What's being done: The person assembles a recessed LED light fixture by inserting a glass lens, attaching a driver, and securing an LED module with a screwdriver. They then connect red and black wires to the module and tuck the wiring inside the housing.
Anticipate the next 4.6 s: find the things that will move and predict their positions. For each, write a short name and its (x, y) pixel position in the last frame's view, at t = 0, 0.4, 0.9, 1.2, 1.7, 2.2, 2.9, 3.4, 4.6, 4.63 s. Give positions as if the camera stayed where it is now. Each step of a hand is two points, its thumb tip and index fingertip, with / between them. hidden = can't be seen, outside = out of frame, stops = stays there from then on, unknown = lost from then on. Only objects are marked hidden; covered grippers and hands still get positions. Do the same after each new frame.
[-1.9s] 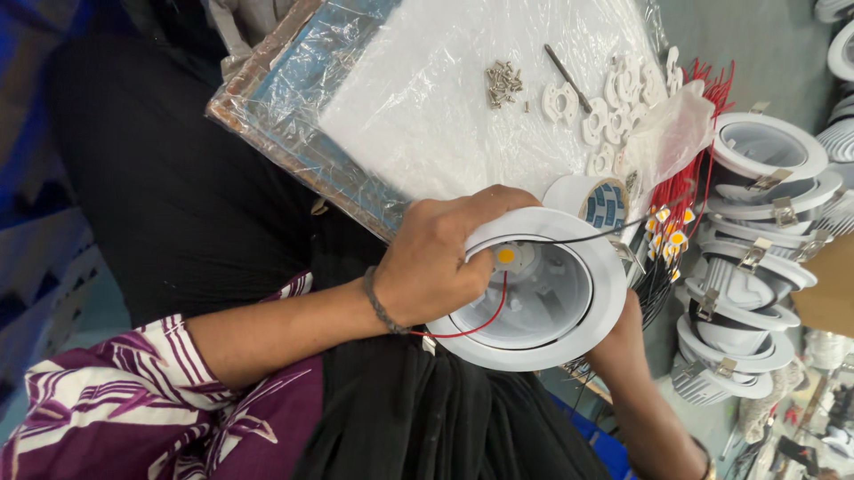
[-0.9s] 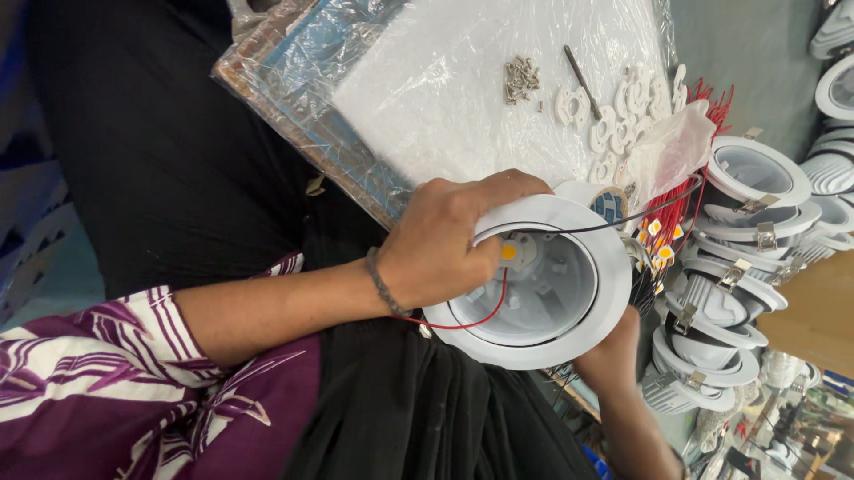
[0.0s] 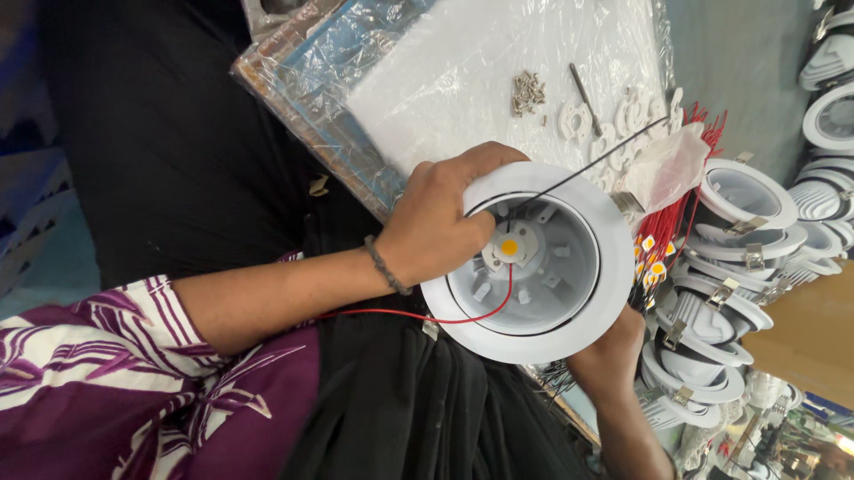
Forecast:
white recessed LED light fixture with red and black wires: (527, 263) (538, 241) (550, 257) (548, 266) (517, 258) (500, 239) (491, 259) (493, 269) (477, 271) (479, 273)
left hand: (478, 208)/(524, 166) (490, 190)/(523, 141) (499, 205)/(536, 154) (530, 231)/(581, 182) (502, 226)/(542, 170) (451, 250)/(460, 141) (425, 278)/(482, 200) (465, 310)/(506, 301) (441, 300)/(481, 302) (446, 303)/(482, 303)
right hand: (558, 311)/(569, 291) (567, 291)/(580, 275) (593, 278)/(576, 258) (547, 302)/(560, 272) (548, 300)/(558, 274) (531, 277)/(552, 220) (596, 254)/(644, 231) (442, 252)/(451, 245) (434, 256)/(439, 237) (437, 258)/(442, 240)

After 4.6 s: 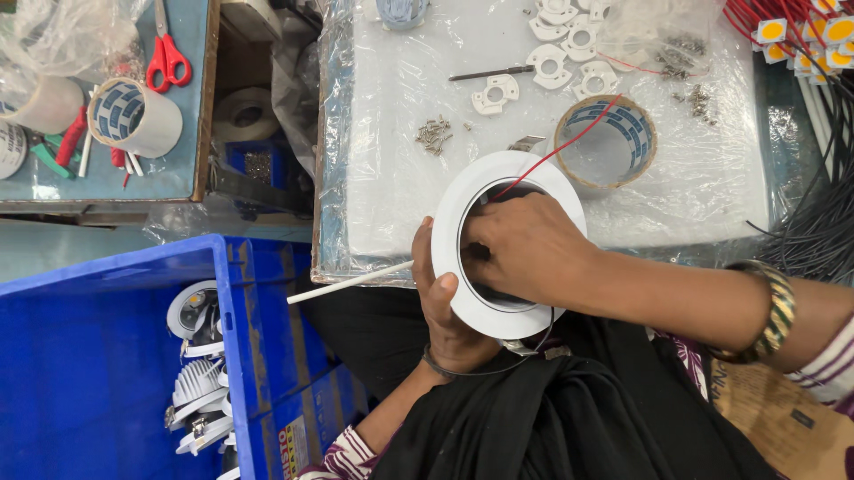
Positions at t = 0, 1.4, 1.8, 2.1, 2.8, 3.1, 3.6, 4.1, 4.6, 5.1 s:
white recessed LED light fixture with red and black wires: (508, 244) (526, 235) (506, 253) (512, 249) (513, 249) (507, 244) (577, 190) outside (650, 156) (655, 148)
left hand: (524, 287)/(449, 278) (543, 293)/(511, 259) (468, 299)/(417, 234) (518, 293)/(457, 280) (524, 289)/(460, 278) (510, 277)/(448, 276) (584, 250)/(565, 252) (599, 204)/(574, 76) (629, 239)/(591, 153) (623, 257)/(568, 87)
right hand: (471, 261)/(469, 245) (510, 233)/(504, 216) (488, 260)/(468, 240) (488, 270)/(479, 253) (490, 270)/(485, 253) (542, 232)/(537, 210) (606, 202)/(616, 140) outside (625, 118)/(562, 82) (726, 86)/(715, 57)

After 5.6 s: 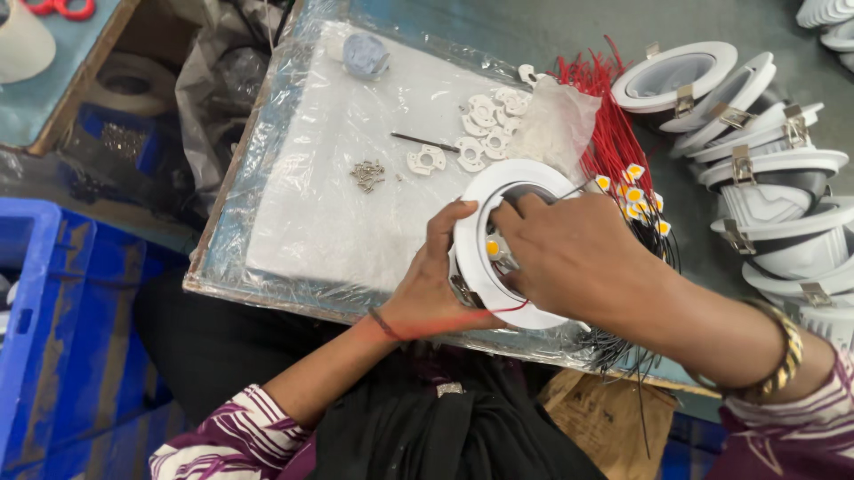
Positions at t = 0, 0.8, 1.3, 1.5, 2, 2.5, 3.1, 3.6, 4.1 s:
white recessed LED light fixture with red and black wires: (526, 244) (522, 253) (530, 251) (533, 251) (531, 257) (536, 250) (531, 263) (530, 263) (517, 263)
left hand: (513, 321)/(469, 204) (477, 318)/(469, 212) (467, 317)/(491, 196) (487, 309)/(508, 217) (494, 285)/(511, 225) (501, 288)/(512, 225) (503, 324)/(523, 233) (493, 315)/(518, 230) (483, 319)/(507, 230)
right hand: (514, 276)/(511, 221) (619, 291)/(570, 251) (652, 334)/(622, 308) (716, 295)/(709, 279) (545, 319)/(554, 309) (630, 308)/(629, 299) (574, 304)/(544, 247) (667, 350)/(651, 338) (637, 314)/(623, 308)

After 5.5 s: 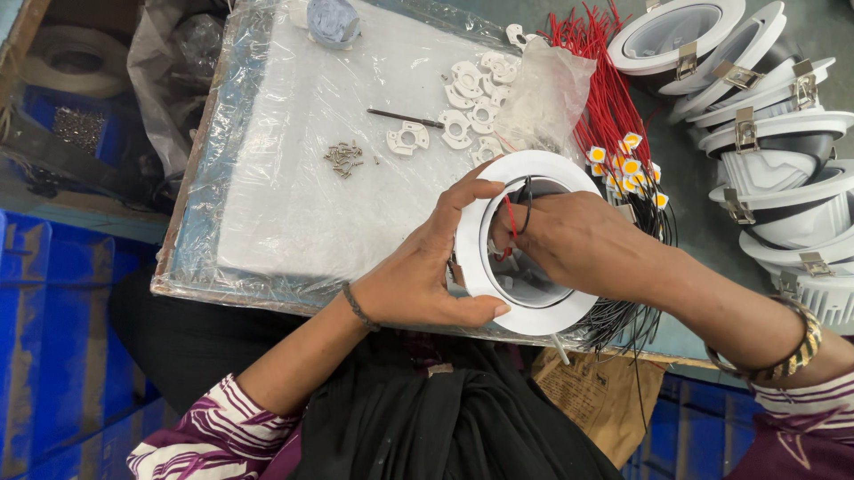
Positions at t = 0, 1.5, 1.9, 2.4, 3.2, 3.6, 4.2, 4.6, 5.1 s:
left hand: (494, 309)/(496, 185) (499, 308)/(501, 186) (518, 273)/(496, 231) (506, 236)/(507, 199) (511, 235)/(491, 220) (501, 227)/(507, 185) (488, 222)/(501, 178) (497, 215)/(507, 162) (484, 214)/(490, 165)
right hand: (515, 242)/(507, 240) (552, 232)/(546, 219) (552, 231)/(542, 215) (537, 252)/(513, 211) (523, 235)/(516, 223) (503, 245)/(503, 236) (520, 272)/(519, 254) (522, 269)/(512, 248) (498, 238)/(496, 231)

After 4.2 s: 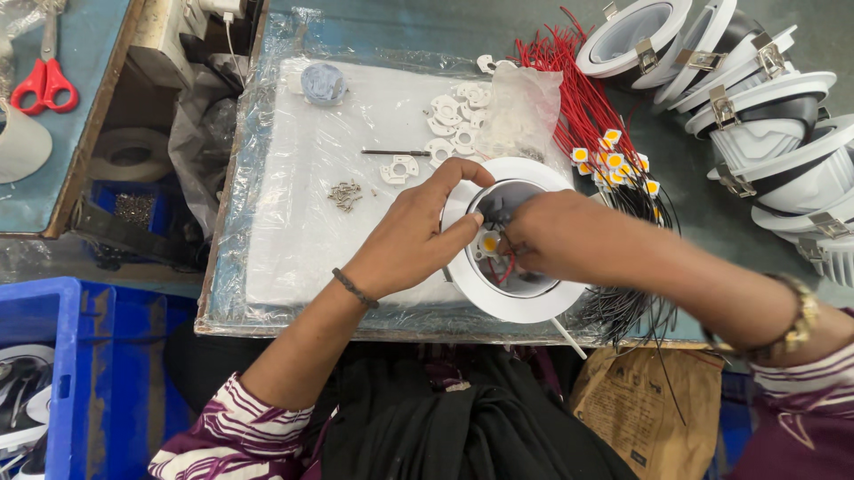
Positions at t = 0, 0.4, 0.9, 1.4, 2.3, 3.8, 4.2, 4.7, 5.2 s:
white recessed LED light fixture with red and black wires: (516, 240) (514, 238) (513, 237) (511, 241) (509, 239) (498, 247) (508, 245) (503, 248) (476, 243)
left hand: (475, 221)/(482, 181) (480, 212)/(481, 164) (472, 215)/(470, 171) (472, 219)/(467, 176) (474, 220)/(466, 181) (548, 329)/(558, 335) (554, 323)/(566, 331) (554, 324)/(567, 331) (544, 330)/(554, 335)
right hand: (521, 268)/(518, 251) (515, 260)/(504, 243) (492, 237)/(490, 231) (503, 257)/(492, 253) (501, 267)/(500, 268) (592, 379)/(585, 386) (606, 397)/(606, 403) (629, 447)/(635, 454) (650, 424)/(656, 402)

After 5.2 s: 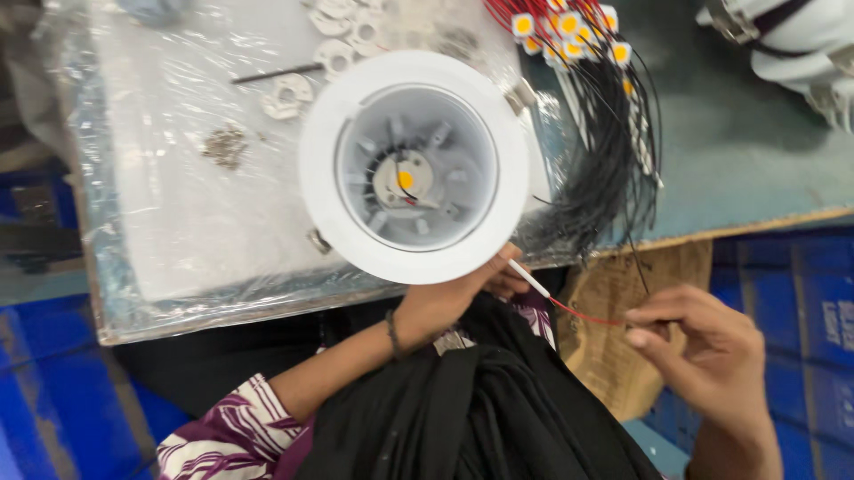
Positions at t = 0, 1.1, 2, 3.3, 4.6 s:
white recessed LED light fixture with red and black wires: (415, 167) (455, 156) (447, 157) (442, 160) (444, 144)
left hand: (503, 255)/(518, 255) (514, 242)/(529, 250) (423, 324)/(374, 215) (462, 325)/(415, 205) (445, 252)/(422, 219)
right hand: (625, 334)/(631, 310) (573, 285)/(573, 296) (580, 289)/(574, 300) (566, 289)/(562, 302) (573, 290)/(569, 295)

